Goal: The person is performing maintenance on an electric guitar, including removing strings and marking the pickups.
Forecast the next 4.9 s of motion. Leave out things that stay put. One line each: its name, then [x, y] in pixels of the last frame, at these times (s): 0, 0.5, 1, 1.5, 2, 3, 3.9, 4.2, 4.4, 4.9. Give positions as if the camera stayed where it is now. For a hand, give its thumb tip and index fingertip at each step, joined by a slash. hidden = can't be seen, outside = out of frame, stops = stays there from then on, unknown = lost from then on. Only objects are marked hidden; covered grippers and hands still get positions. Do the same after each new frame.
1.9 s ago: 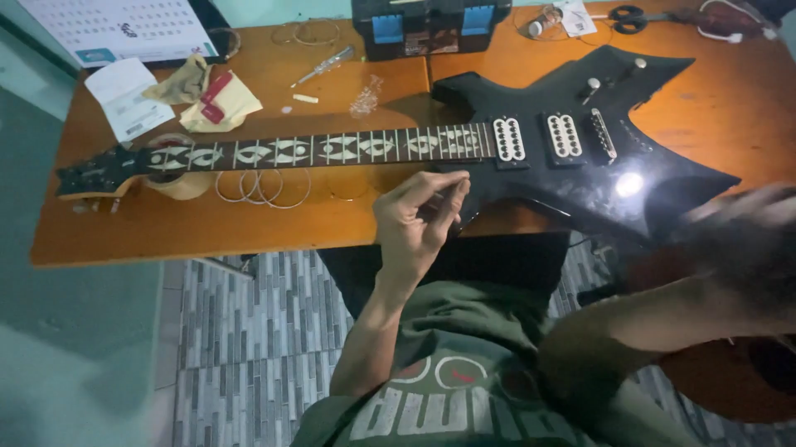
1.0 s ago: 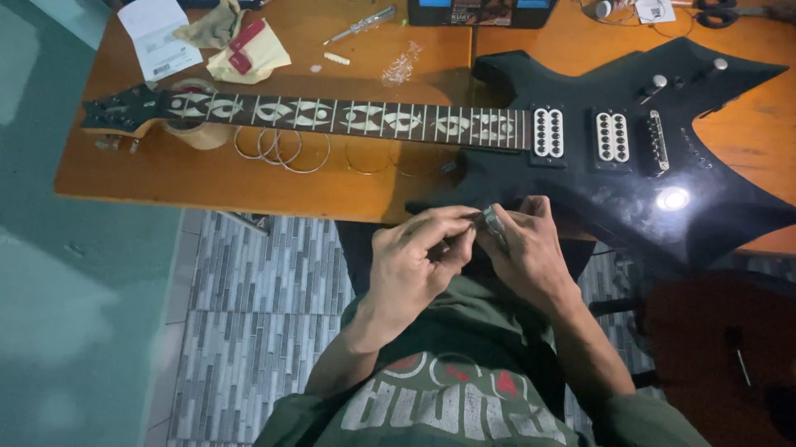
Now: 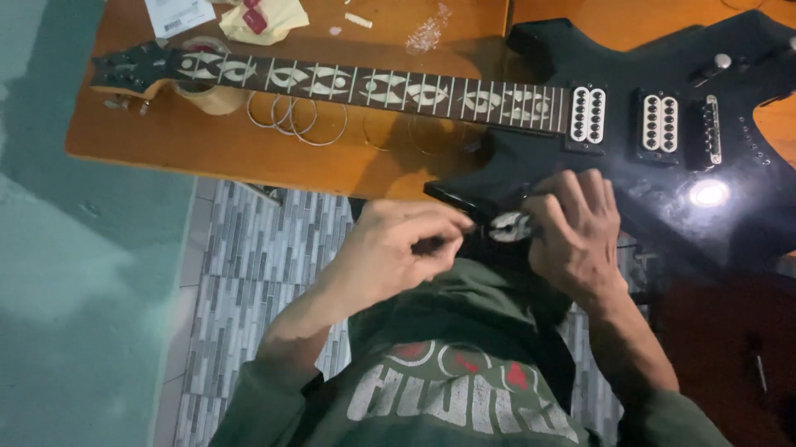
silver slip-joint pliers: [520, 226] [517, 209] [507, 214] [497, 221] [513, 215] [491, 225] [478, 260] [475, 258] [488, 246] [495, 242]
coiled guitar string: [442, 242] [469, 221] [448, 231] [442, 234] [446, 188] [425, 192] [444, 247] [449, 263] [452, 255] [445, 233]
left hand: [461, 242]/[461, 247] [491, 225]/[492, 235] [477, 231]/[475, 239] [471, 241]/[474, 241] [426, 242]/[432, 141] [452, 218]/[447, 222] [468, 232]/[499, 221] [454, 288]/[502, 237] [449, 302]/[471, 211] [435, 220]/[449, 224]
right hand: [546, 214]/[527, 213] [553, 197]/[528, 196] [546, 201]/[517, 199] [526, 203]/[507, 210] [527, 201]/[521, 206] [496, 203]/[492, 219] [483, 289]/[486, 283] [485, 291]/[485, 285] [495, 294]/[479, 287] [500, 286]/[486, 279]

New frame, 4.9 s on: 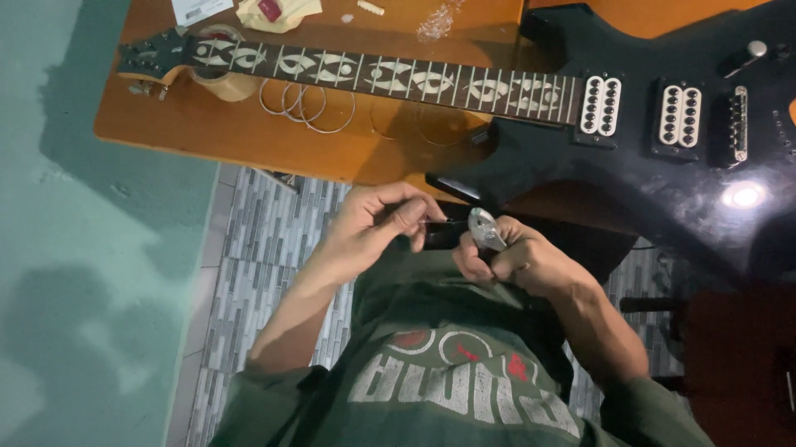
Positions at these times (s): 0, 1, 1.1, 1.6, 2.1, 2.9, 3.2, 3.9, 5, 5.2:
silver slip-joint pliers: [489, 235] [487, 257] [482, 260] [539, 220] [533, 208] [518, 217] [494, 262] [519, 211] [514, 229] [507, 244]
coiled guitar string: [438, 223] [441, 241] [441, 240] [439, 233] [438, 231] [435, 228] [413, 241] [422, 234] [398, 204] [398, 205]
left hand: [428, 209]/[442, 214] [463, 248]/[480, 244] [458, 235]/[474, 231] [463, 228]/[480, 212] [444, 243]/[451, 170] [447, 233]/[451, 191] [433, 246]/[456, 220] [446, 256]/[486, 272] [429, 215]/[403, 163] [435, 214]/[402, 166]
right hand: [491, 280]/[477, 272] [496, 281]/[480, 289] [495, 281]/[468, 284] [509, 259]/[493, 264] [484, 224]/[487, 232] [497, 245]/[478, 239] [503, 288]/[467, 290] [474, 232]/[462, 206] [506, 272]/[476, 222] [503, 297]/[469, 256]

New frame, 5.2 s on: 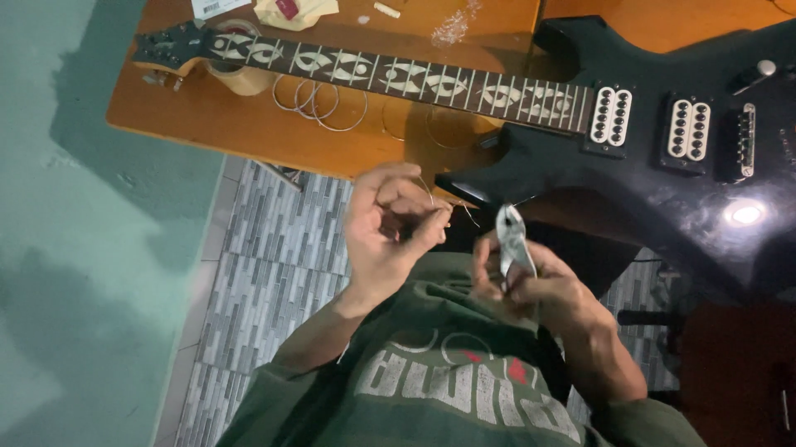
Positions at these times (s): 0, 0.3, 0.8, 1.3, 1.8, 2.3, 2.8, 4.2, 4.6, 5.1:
silver slip-joint pliers: [515, 248] [503, 288] [499, 269] [498, 268] [498, 267] [496, 267] [518, 273] [502, 273] [499, 269] [511, 255]
coiled guitar string: [410, 204] [416, 224] [429, 249] [429, 247] [430, 249] [430, 246] [434, 248] [436, 248] [437, 250] [431, 232]
left hand: [447, 214]/[417, 165] [454, 246]/[451, 234] [464, 274]/[476, 304] [472, 267]/[495, 308] [474, 264]/[495, 309] [469, 270]/[480, 296] [454, 284]/[471, 286] [458, 281]/[477, 291] [457, 276]/[482, 301] [461, 257]/[488, 252]
right hand: [508, 300]/[477, 258] [504, 324]/[470, 312] [494, 286]/[476, 277] [495, 289]/[472, 283] [495, 299]/[465, 283] [496, 281]/[476, 271] [539, 239]/[506, 243] [522, 264]/[499, 262] [520, 264]/[506, 254] [527, 247]/[517, 243]

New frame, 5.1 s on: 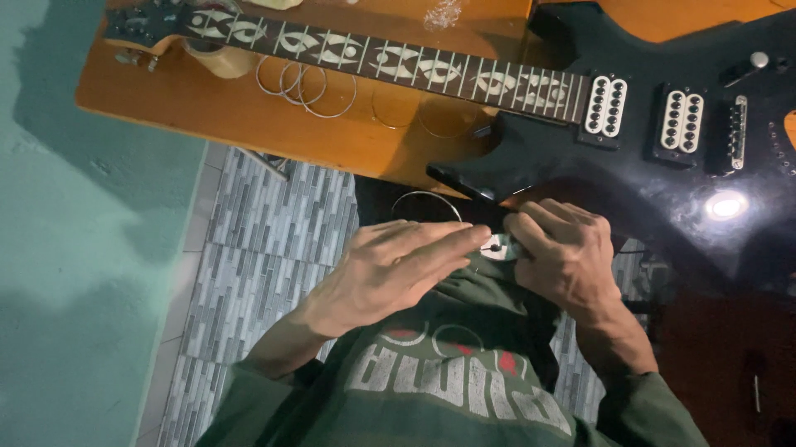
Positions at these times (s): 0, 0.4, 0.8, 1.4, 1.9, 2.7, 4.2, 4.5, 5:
silver slip-joint pliers: [506, 247] [501, 251] [496, 265] [489, 264] [488, 264] [494, 268] [508, 257] [508, 246] [502, 248]
coiled guitar string: [427, 223] [438, 243] [435, 258] [431, 257] [431, 259] [435, 249] [433, 225] stops
left hand: [458, 250]/[488, 246] [477, 277]/[470, 251] [476, 274]/[465, 262] [476, 272]/[451, 265] [479, 279]/[456, 269] [478, 268]/[460, 275] [463, 255]/[467, 255] [458, 251]/[464, 248] [462, 247]/[462, 244]
right hand: [522, 239]/[513, 235] [518, 247]/[509, 241] [514, 253]/[506, 253] [500, 253]/[501, 247] [490, 266]/[501, 250] [514, 251]/[506, 245] [509, 259]/[480, 243] [515, 250]/[483, 224] [514, 250]/[483, 232]

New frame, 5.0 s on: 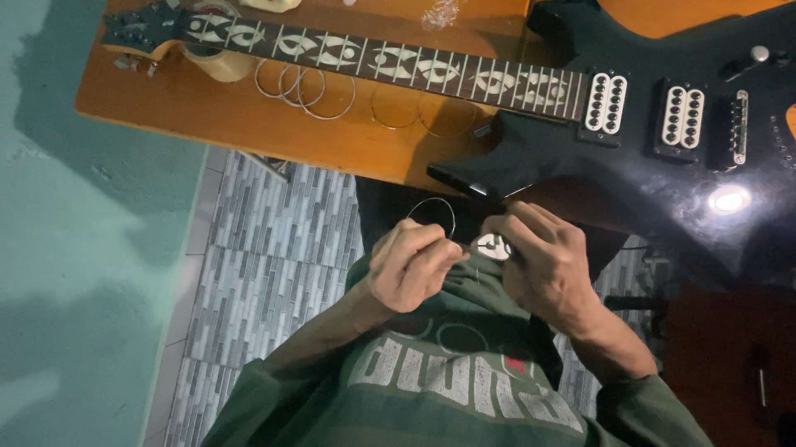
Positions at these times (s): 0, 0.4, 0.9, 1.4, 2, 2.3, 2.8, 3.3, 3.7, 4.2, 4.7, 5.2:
silver slip-joint pliers: [501, 247] [497, 250] [496, 250] [491, 239] [486, 241] [494, 241] [501, 227] [491, 238] [497, 241] [495, 236] [507, 226] [488, 233]
coiled guitar string: [429, 225] [432, 234] [432, 239] [423, 244] [424, 244] [426, 245] [407, 235] [419, 240] [426, 241] [426, 213] [417, 243] [419, 244]
left hand: [460, 247]/[460, 244] [461, 241]/[471, 238] [458, 232]/[466, 245] [454, 251]/[452, 246] [457, 248]/[453, 244] [459, 248]/[462, 243] [438, 246]/[455, 237] [454, 249]/[461, 242] [460, 250]/[461, 242] [446, 243]/[463, 231] [451, 234]/[448, 231] [449, 224]/[450, 227]
right hand: [513, 249]/[482, 232] [511, 247]/[484, 247] [508, 257]/[485, 252] [506, 252]/[488, 203] [488, 254]/[482, 208] [494, 249]/[490, 204] [517, 236]/[495, 198] [508, 242]/[485, 207] [511, 229]/[491, 208] [509, 226]/[497, 212] [529, 228]/[510, 201] [509, 245]/[489, 198]

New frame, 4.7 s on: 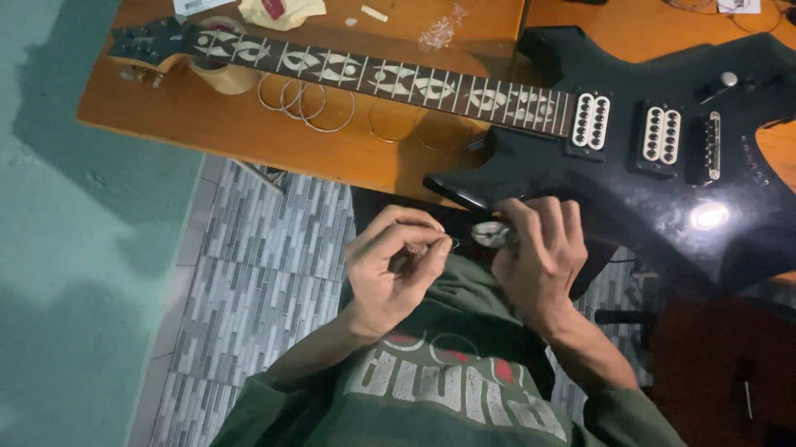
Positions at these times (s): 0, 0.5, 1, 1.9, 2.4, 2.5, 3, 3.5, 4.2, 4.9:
silver slip-joint pliers: [501, 235] [483, 241] [485, 237] [491, 251] [505, 246] [508, 264] [473, 277] [473, 279] [484, 264] [473, 257]
coiled guitar string: [417, 248] [417, 250] [421, 253] [426, 257] [415, 243] [415, 246] [415, 239] [411, 240] [421, 249] [404, 234]
left hand: [449, 239]/[446, 236] [447, 231]/[447, 233] [456, 233]/[454, 237] [458, 250]/[464, 242] [429, 223]/[444, 222] [425, 224]/[440, 222] [427, 243]/[449, 236] [436, 256]/[452, 253] [433, 249]/[428, 258] [421, 227]/[426, 221]
right hand: [522, 236]/[504, 210] [503, 253]/[484, 207] [504, 252]/[484, 207] [498, 224]/[486, 231] [491, 258]/[466, 243] [476, 280]/[454, 286] [463, 306]/[451, 314] [466, 302]/[463, 316] [474, 288]/[468, 296] [478, 267]/[475, 279]

